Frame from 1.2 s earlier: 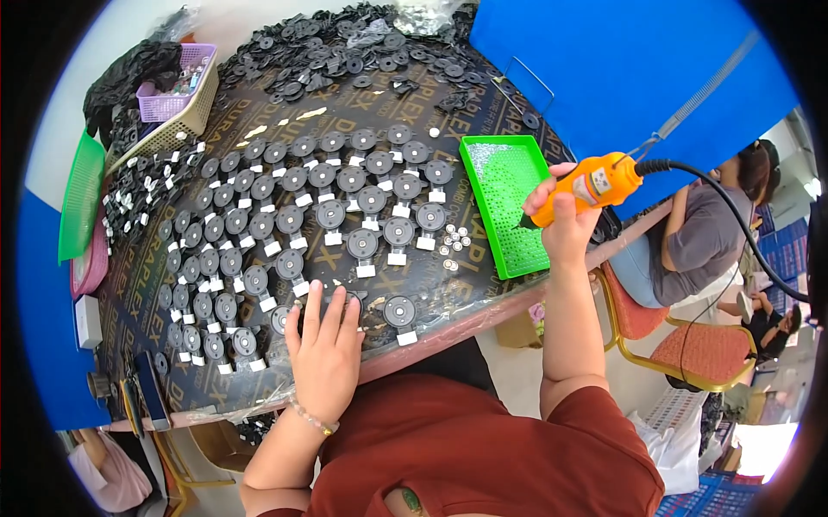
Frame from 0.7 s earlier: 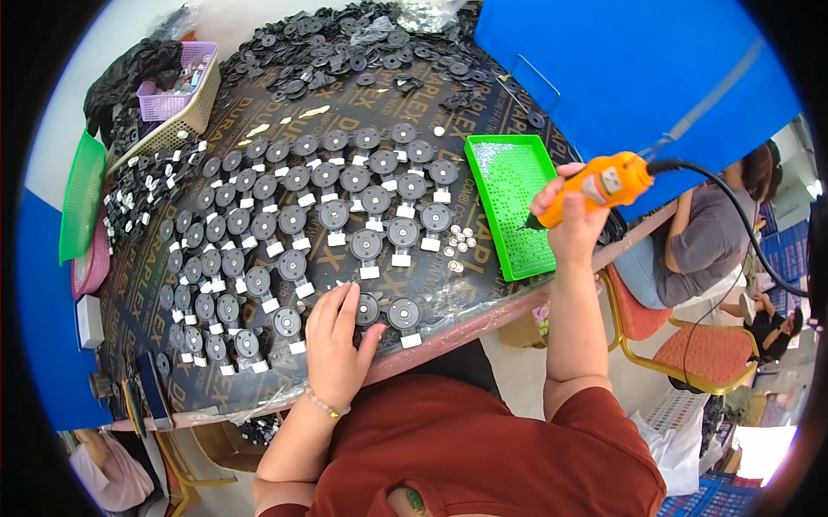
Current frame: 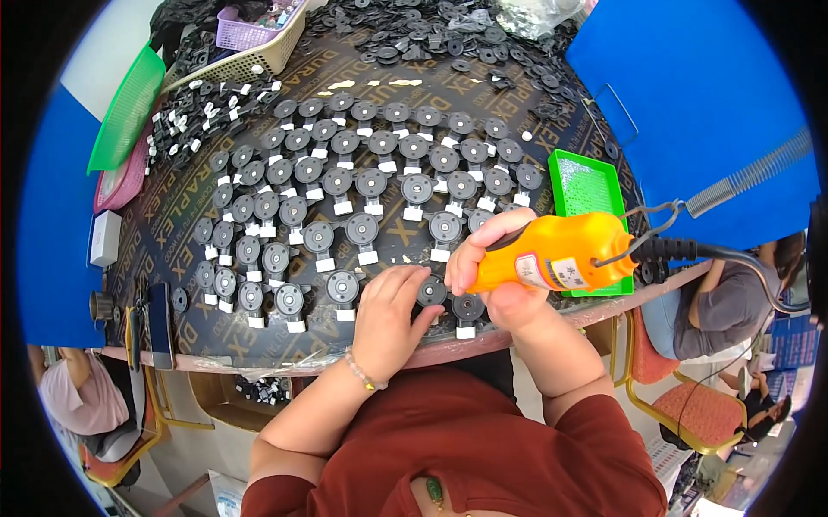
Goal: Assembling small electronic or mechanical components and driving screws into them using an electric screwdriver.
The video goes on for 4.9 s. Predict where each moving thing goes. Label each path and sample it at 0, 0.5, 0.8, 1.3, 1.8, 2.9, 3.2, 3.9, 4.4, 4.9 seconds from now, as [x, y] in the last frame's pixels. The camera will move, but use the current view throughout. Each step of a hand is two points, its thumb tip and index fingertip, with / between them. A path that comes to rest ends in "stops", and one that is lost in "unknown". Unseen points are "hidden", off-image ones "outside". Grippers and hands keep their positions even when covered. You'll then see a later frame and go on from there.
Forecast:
orange electric screwdriver: [543, 256] [563, 237] [659, 216] [665, 226] [566, 278] [636, 235] [666, 224] [649, 290] [556, 290] [549, 262]
right hand: [501, 306]/[480, 235] [537, 281]/[496, 217] [635, 208]/[634, 194] [644, 217]/[644, 200] [523, 329]/[491, 246] [610, 261]/[571, 197] [646, 214]/[641, 200] [643, 328]/[605, 246] [514, 340]/[490, 266] [524, 308]/[475, 251]

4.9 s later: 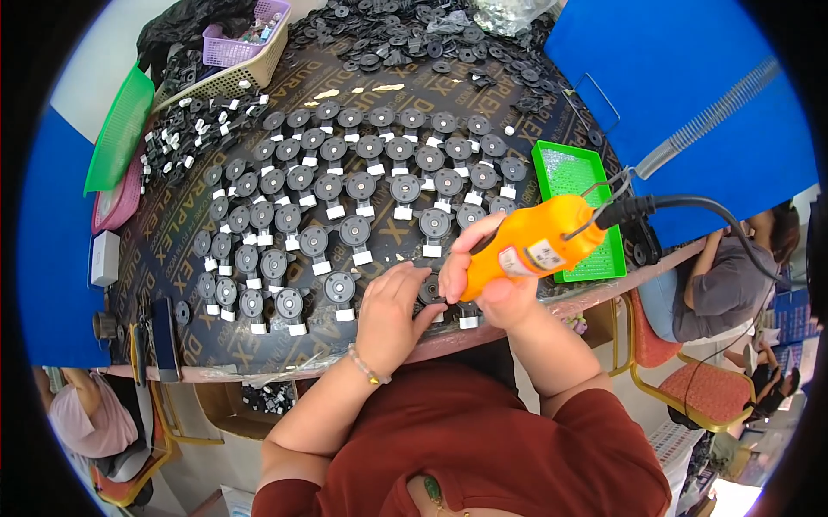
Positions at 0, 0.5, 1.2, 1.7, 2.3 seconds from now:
orange electric screwdriver: [532, 246] [651, 267] [649, 254] [654, 214] [658, 215]
black round component with white connector: [467, 306] [450, 301] hidden hidden hidden
black round component with white connector: [340, 287] [340, 287] [340, 287] [369, 290] [441, 289]
left hand: [435, 307]/[427, 272] [454, 323]/[452, 285] [305, 363]/[296, 341] [368, 310]/[365, 290] [438, 311]/[433, 268]
right hand: [509, 290]/[460, 242] [655, 297]/[617, 223] [653, 273]/[632, 214] [633, 206]/[633, 191] [636, 211]/[636, 192]

